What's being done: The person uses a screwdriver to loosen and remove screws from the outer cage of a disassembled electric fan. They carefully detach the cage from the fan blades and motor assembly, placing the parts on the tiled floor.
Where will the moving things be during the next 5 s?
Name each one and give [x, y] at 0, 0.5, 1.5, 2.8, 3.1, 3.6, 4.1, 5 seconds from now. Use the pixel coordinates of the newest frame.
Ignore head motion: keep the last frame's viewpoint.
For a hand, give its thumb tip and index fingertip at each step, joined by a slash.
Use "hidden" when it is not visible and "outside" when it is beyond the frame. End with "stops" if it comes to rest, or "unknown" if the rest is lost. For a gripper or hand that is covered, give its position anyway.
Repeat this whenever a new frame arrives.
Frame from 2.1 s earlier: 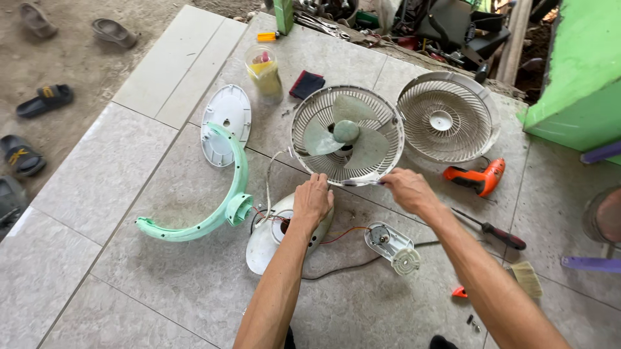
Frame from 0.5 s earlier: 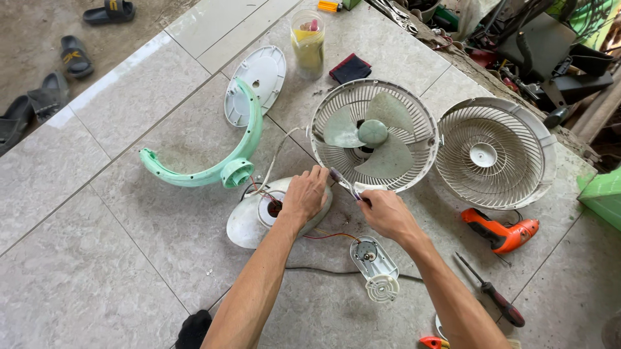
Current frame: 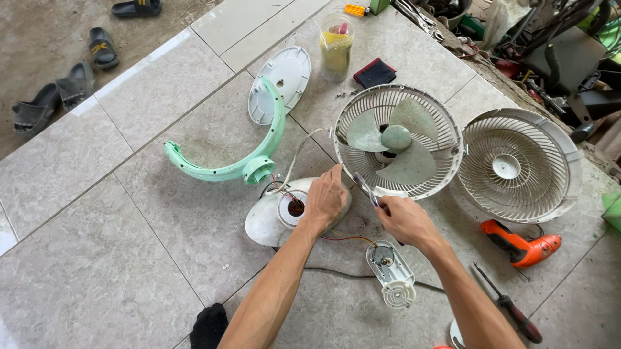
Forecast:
white fan cage with green blades and motor: [397, 142] [394, 142] [394, 140] [386, 132] stops
purple and white toothbrush: [370, 193] [372, 195] [355, 181] [360, 183] [355, 179] [394, 205] [356, 175] [348, 167]
left hand: [343, 189]/[339, 166] [336, 199]/[337, 168] [334, 187]/[337, 161] [338, 154]/[335, 153] [338, 156]/[337, 157] [340, 159]/[332, 150] [332, 145]/[328, 140] [331, 156]/[331, 157]
right hand: [377, 210]/[381, 211] [378, 211]/[383, 210] [356, 192]/[361, 196] [363, 204]/[371, 206] [360, 196]/[367, 199] [403, 221]/[408, 220] [362, 191]/[369, 191] [353, 180]/[361, 182]

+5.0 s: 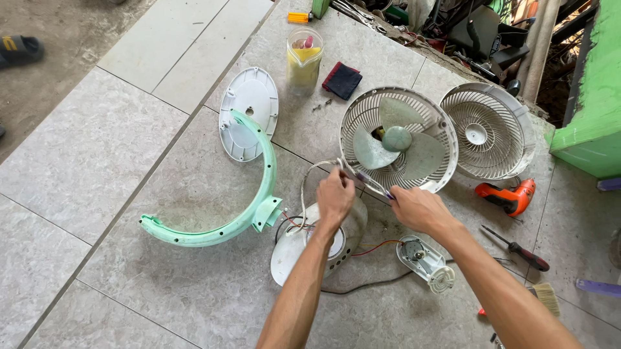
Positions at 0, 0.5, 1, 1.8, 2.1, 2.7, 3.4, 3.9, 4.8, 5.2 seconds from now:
white fan cage with green blades and motor: [399, 142] [396, 143] [391, 142] [399, 143] [396, 142] [408, 147] stops
purple and white toothbrush: [379, 188] [360, 187] [371, 201] [383, 195] [369, 185] [369, 174] [377, 190] [384, 199] [390, 193] [378, 193]
left hand: [348, 181]/[345, 180] [343, 178]/[339, 169] [335, 170]/[335, 166] [347, 180]/[337, 164] [348, 179]/[342, 173] [352, 185]/[349, 177] [357, 194]/[351, 182] stops
right hand: [392, 200]/[397, 199] [367, 201]/[375, 204] [384, 216]/[389, 216] [391, 208]/[401, 210] [376, 199]/[384, 198] [372, 183]/[379, 185] [386, 200]/[390, 201] [390, 205]/[395, 207] [394, 198]/[397, 197] [387, 200]/[392, 205]

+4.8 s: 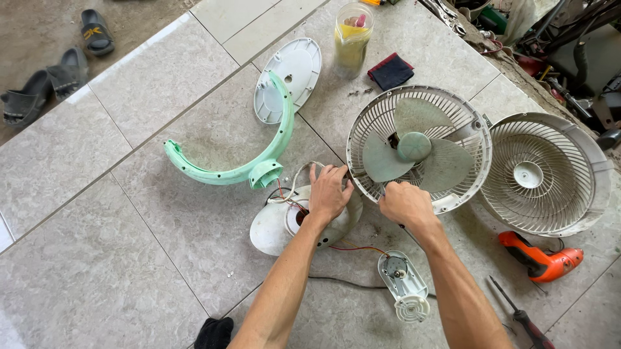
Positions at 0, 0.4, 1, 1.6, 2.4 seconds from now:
purple and white toothbrush: [382, 192] [367, 186] [383, 196] [365, 175] [364, 177]
left hand: [349, 181]/[348, 169] [350, 181]/[348, 168] [352, 183]/[349, 170] [353, 187]/[347, 173] [361, 196]/[352, 175]
right hand: [383, 197]/[390, 199] [372, 195]/[379, 204] [385, 205]/[394, 215] [363, 183]/[372, 192] [361, 188]/[371, 194]

